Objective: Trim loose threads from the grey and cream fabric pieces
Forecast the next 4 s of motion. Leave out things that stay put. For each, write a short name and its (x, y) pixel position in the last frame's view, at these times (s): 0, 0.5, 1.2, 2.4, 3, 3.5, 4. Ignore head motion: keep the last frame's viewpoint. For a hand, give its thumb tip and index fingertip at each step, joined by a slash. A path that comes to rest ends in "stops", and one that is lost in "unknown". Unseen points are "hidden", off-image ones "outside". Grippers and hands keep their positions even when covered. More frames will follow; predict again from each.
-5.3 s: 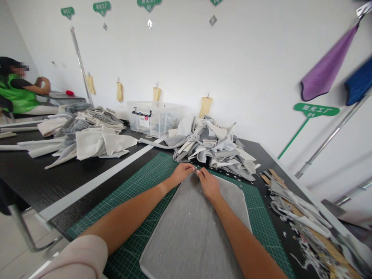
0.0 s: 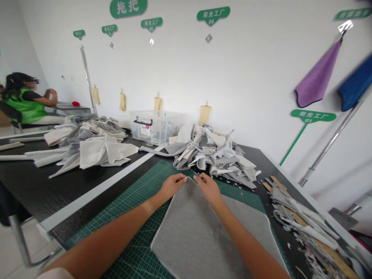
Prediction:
blue thread snips: (198, 176) (196, 183) (195, 184) (193, 186) (193, 186) (193, 185) hidden
right hand: (196, 176)/(199, 184) (194, 181)/(195, 188) (192, 183)/(194, 188) (191, 185)/(192, 190) (191, 185)/(193, 191) (192, 184)/(193, 192) (196, 180)/(196, 189)

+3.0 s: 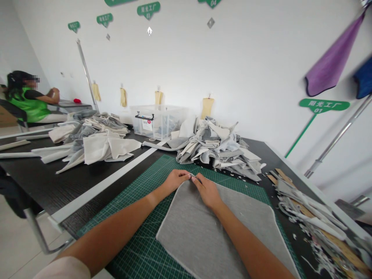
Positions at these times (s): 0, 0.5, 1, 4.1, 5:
grey square cloth with white edging: (217, 229) (217, 230) (217, 228) (219, 221) (211, 237)
blue thread snips: (197, 179) (197, 178) hidden (251, 180) (215, 177)
left hand: (191, 175)/(192, 179) (192, 176)/(192, 180) (192, 174)/(192, 179) (204, 172)/(205, 174) (206, 173)/(208, 175)
right hand: (195, 178)/(197, 184) (196, 177)/(197, 185) (200, 173)/(200, 183) (241, 178)/(240, 180) (213, 176)/(212, 180)

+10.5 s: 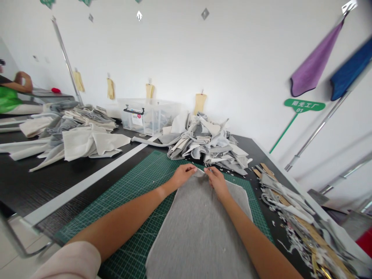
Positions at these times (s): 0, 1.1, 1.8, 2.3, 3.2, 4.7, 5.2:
grey square cloth with white edging: (199, 230) (207, 226) (246, 161) (263, 176) (255, 122) (196, 213) (112, 123)
left hand: (197, 169)/(198, 171) (205, 178)/(205, 175) (180, 135)/(182, 138) (175, 138)/(179, 138) (153, 67)/(156, 66) (177, 197)/(177, 198) (99, 120)/(95, 113)
right hand: (207, 168)/(206, 173) (216, 165)/(215, 167) (311, 129)/(318, 126) (337, 139)/(339, 137) (361, 113)/(354, 111) (247, 188)/(249, 193) (247, 187)/(248, 192)

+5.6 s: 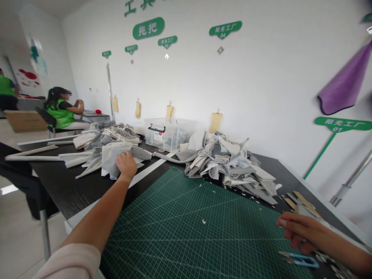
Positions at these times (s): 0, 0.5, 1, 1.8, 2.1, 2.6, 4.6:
rolled grey fabric piece: (169, 158) (169, 158) (169, 158) (171, 153) (177, 133) (233, 186) (226, 245)
left hand: (132, 159)/(129, 153) (140, 163)/(136, 158) (151, 156)/(150, 153) (171, 153)/(171, 151) (174, 134)/(174, 132) (238, 175)/(234, 172) (240, 221)/(235, 227)
right hand: (278, 221)/(278, 227) (275, 219)/(275, 228) (270, 215)/(270, 226) (267, 217)/(271, 230) (264, 219)/(268, 228) (249, 217)/(249, 225) unknown

